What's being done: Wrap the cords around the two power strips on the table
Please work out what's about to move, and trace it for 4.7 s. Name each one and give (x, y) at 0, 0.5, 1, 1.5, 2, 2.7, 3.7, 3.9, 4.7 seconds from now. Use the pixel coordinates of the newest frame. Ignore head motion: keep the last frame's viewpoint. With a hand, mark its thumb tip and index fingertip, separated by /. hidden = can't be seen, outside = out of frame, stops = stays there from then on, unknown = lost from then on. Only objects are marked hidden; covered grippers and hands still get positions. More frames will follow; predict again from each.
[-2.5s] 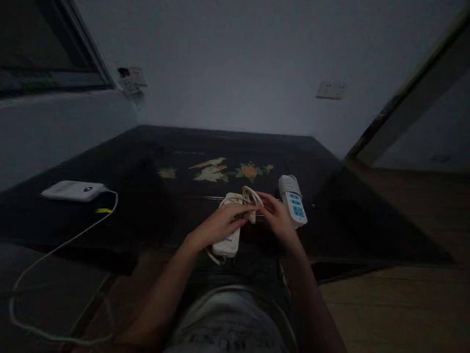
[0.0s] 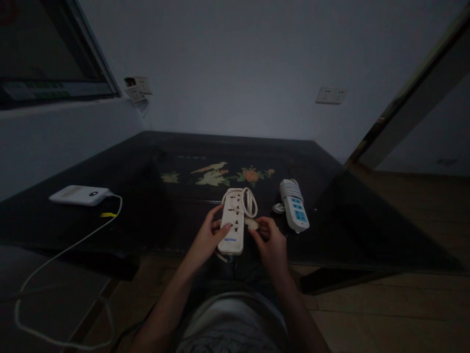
white Philips power strip with cord: (233, 222) (237, 222) (245, 223) (249, 222) (236, 230) (229, 221) (232, 222) stops
left hand: (232, 224)/(222, 208) (238, 227)/(226, 208) (229, 216)/(236, 207) (233, 224)/(238, 213) (210, 172)/(214, 175) (231, 171)/(230, 167) (226, 179)/(219, 167) unknown
right hand: (252, 229)/(255, 223) (250, 221)/(252, 219) (246, 226)/(251, 214) (250, 227)/(252, 214) (239, 230)/(239, 215) (237, 212)/(233, 208) (250, 187)/(249, 185) (249, 186)/(249, 184) (236, 188)/(228, 180)

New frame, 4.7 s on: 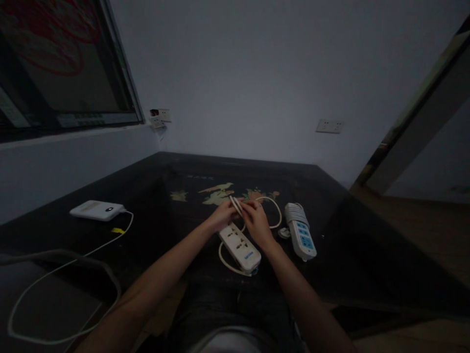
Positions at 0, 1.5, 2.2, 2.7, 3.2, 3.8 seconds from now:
white Philips power strip with cord: (239, 246) (236, 243) (236, 242) (238, 246) (226, 255) (230, 269)
right hand: (244, 211)/(236, 203) (322, 86)/(327, 88) (238, 179)/(242, 171) (245, 183)/(246, 182) (245, 186)/(247, 185) (240, 235)/(229, 236)

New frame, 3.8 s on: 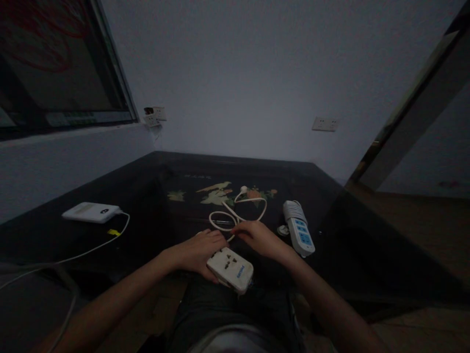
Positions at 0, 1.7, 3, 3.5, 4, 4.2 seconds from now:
white Philips power strip with cord: (230, 269) (97, 115) (128, 168) (189, 214) (195, 221) (192, 221)
left hand: (217, 286)/(227, 256) (100, 105)/(124, 115) (144, 166)/(131, 160) (197, 208)/(187, 190) (200, 219)/(195, 205) (198, 218)/(193, 204)
right hand: (240, 235)/(228, 235) (259, 179)/(258, 175) (276, 145)/(271, 152) (290, 138)/(282, 145) (284, 142)/(277, 151) (278, 143)/(273, 153)

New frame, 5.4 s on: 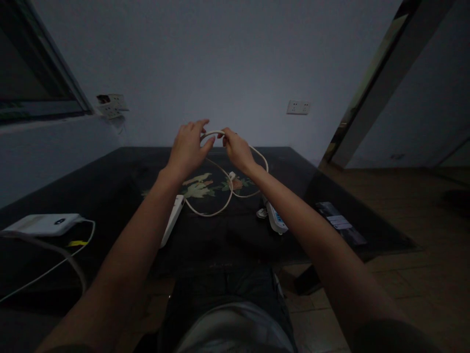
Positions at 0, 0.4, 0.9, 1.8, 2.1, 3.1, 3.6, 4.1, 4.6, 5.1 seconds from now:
white Philips power strip with cord: (173, 220) (166, 220) (159, 221) (161, 218) (160, 219) (157, 221) (156, 221) (163, 220) (202, 243) (192, 265)
left hand: (215, 139)/(212, 126) (210, 132)/(206, 149) (151, 74)/(173, 118) (140, 113)/(155, 137) (170, 135)/(182, 152) (206, 175)/(209, 172) (172, 201)/(167, 197) (170, 221)/(165, 209) (206, 248)/(206, 218) (178, 270)/(203, 254)
right hand: (226, 139)/(218, 139) (226, 148)/(218, 148) (235, 150)/(232, 150) (237, 99)/(236, 93) (224, 131)/(222, 131) (237, 152)/(230, 149) (198, 234)/(195, 229) (201, 223)/(197, 223) (235, 216)/(229, 218) (246, 211)/(243, 225)

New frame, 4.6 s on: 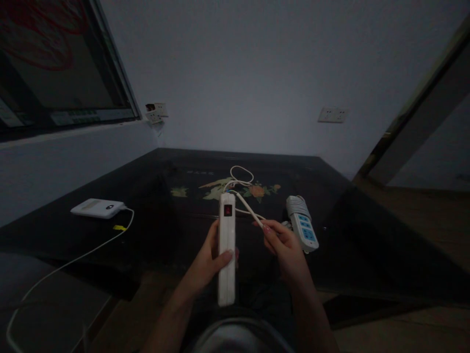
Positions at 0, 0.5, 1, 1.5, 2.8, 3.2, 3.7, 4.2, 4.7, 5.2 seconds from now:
white Philips power strip with cord: (227, 248) (217, 270) (222, 255) (221, 250) (223, 253) (223, 251) (222, 251) (222, 251) (223, 255) (223, 256)
left hand: (231, 254)/(231, 223) (205, 272)/(228, 260) (228, 252)/(217, 223) (228, 242)/(216, 220) (229, 245)/(225, 228) (228, 248)/(224, 230) (228, 246)/(222, 228) (229, 245)/(223, 227) (231, 249)/(226, 231) (230, 253)/(226, 233)
right hand: (261, 226)/(253, 227) (274, 222)/(268, 237) (282, 224)/(269, 230) (247, 251)/(236, 241) (251, 255)/(236, 243) (230, 271)/(221, 258) (235, 268)/(224, 257) (233, 268)/(222, 253) (271, 244)/(259, 242) (275, 247)/(267, 246)

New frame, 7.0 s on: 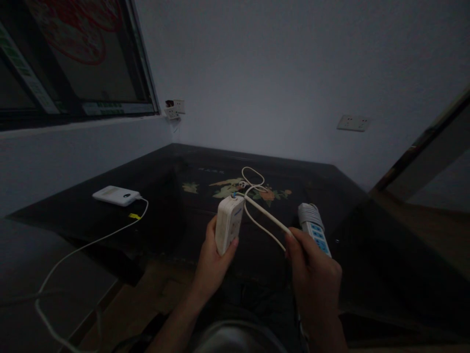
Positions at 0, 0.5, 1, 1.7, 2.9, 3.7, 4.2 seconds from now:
white Philips power strip with cord: (229, 225) (227, 189) (235, 193) (237, 233) (235, 243) (232, 245) (228, 237)
left hand: (235, 236)/(222, 215) (233, 204)/(216, 184) (240, 211)/(225, 190) (241, 229)/(229, 205) (235, 234)/(237, 216) (233, 240)/(237, 220) (225, 238)/(234, 217)
right hand: (288, 237)/(282, 232) (252, 244)/(240, 260) (235, 258)/(222, 267) (255, 244)/(245, 231) (262, 258)/(248, 241) (278, 219)/(269, 225) (265, 225)/(255, 230)

